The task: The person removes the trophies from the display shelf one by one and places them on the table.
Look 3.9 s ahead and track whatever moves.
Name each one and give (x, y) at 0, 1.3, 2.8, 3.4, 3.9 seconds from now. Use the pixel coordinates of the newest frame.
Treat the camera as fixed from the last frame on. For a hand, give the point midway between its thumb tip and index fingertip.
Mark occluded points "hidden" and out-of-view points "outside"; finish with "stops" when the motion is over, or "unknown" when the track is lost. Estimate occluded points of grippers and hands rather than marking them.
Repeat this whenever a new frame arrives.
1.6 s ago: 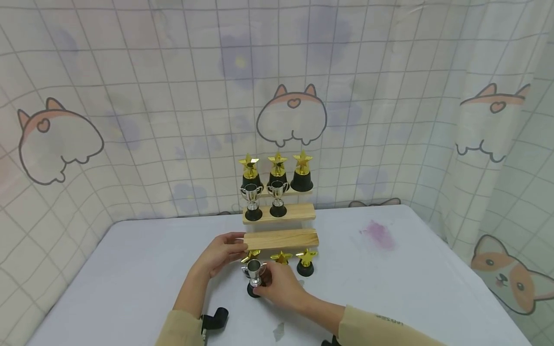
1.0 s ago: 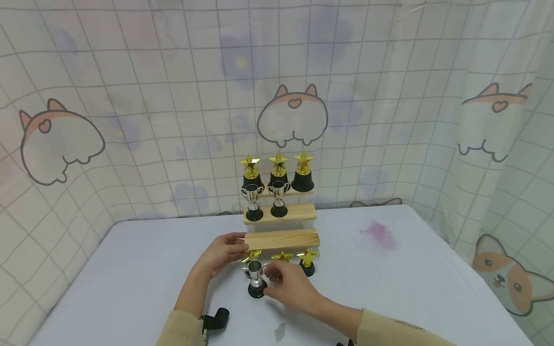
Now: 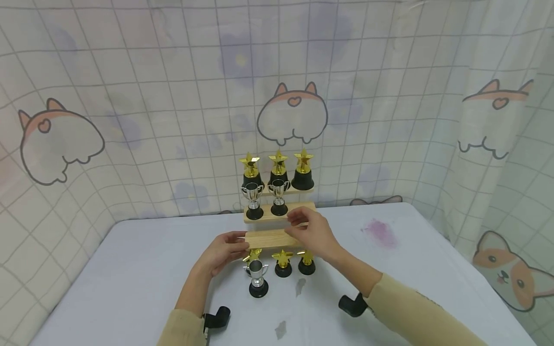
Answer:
silver cup trophy: (279, 198) (279, 198) (279, 204) (282, 210) (284, 215)
right hand: (286, 221) (279, 201) (278, 209) (281, 214) (282, 220)

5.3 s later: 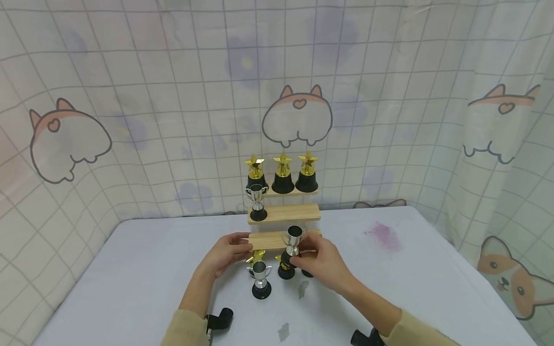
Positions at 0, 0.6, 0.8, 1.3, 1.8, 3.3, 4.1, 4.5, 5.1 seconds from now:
silver cup trophy: (293, 246) (296, 260) (294, 267) (292, 278) (292, 280) (288, 278) stops
right hand: (291, 250) (293, 265) (292, 271) (290, 280) (290, 284) (298, 272) (293, 234) (284, 220) (271, 208)

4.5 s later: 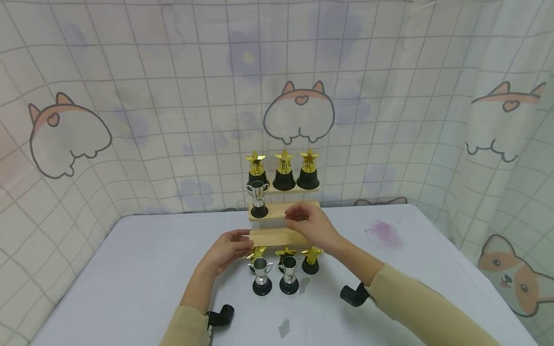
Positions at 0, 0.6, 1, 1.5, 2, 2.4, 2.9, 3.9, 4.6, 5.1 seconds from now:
silver cup trophy: (258, 199) (258, 199) (258, 199) (257, 200) (257, 199) (257, 199) (261, 198) (274, 203) (299, 214) (312, 225)
right hand: (285, 218) (272, 205) (267, 204) (262, 204) (259, 204) (258, 204) (262, 202) (275, 208) (297, 220) (309, 231)

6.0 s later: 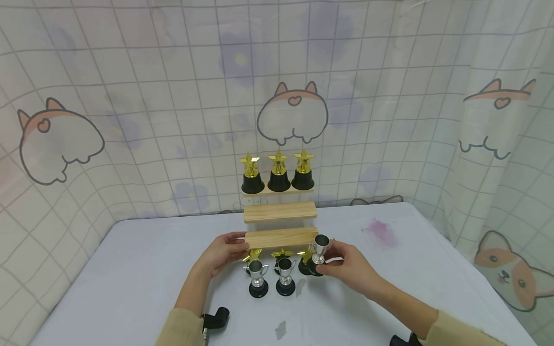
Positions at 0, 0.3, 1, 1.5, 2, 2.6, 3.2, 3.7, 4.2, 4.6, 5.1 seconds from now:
silver cup trophy: (319, 255) (317, 263) (313, 274) stops
right hand: (315, 259) (314, 267) (311, 277) (311, 276) (311, 276) (318, 272) (331, 249) (335, 228) (331, 211) (327, 200) (324, 189)

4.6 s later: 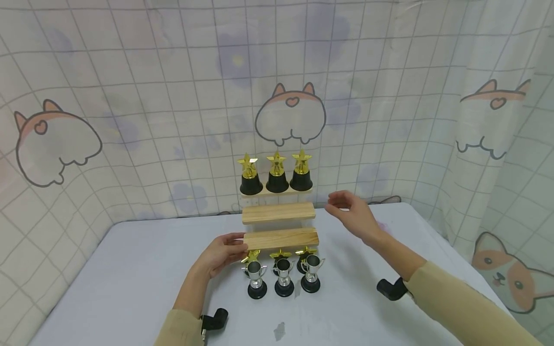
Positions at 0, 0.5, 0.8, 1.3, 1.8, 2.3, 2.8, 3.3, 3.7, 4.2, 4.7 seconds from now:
right hand: (325, 201) (322, 189) (321, 185) (318, 179) (316, 177) (309, 178) (307, 178) (302, 173) stops

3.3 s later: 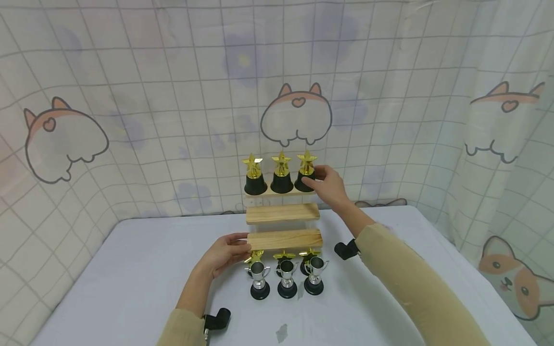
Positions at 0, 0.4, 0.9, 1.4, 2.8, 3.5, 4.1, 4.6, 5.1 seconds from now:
gold star trophy with black base: (306, 173) (306, 173) (306, 172) (308, 175) (312, 193) (309, 209) (306, 217) (301, 224) (300, 227)
right hand: (306, 173) (306, 173) (307, 173) (307, 175) (311, 193) (309, 209) (305, 216) (300, 223) (299, 225)

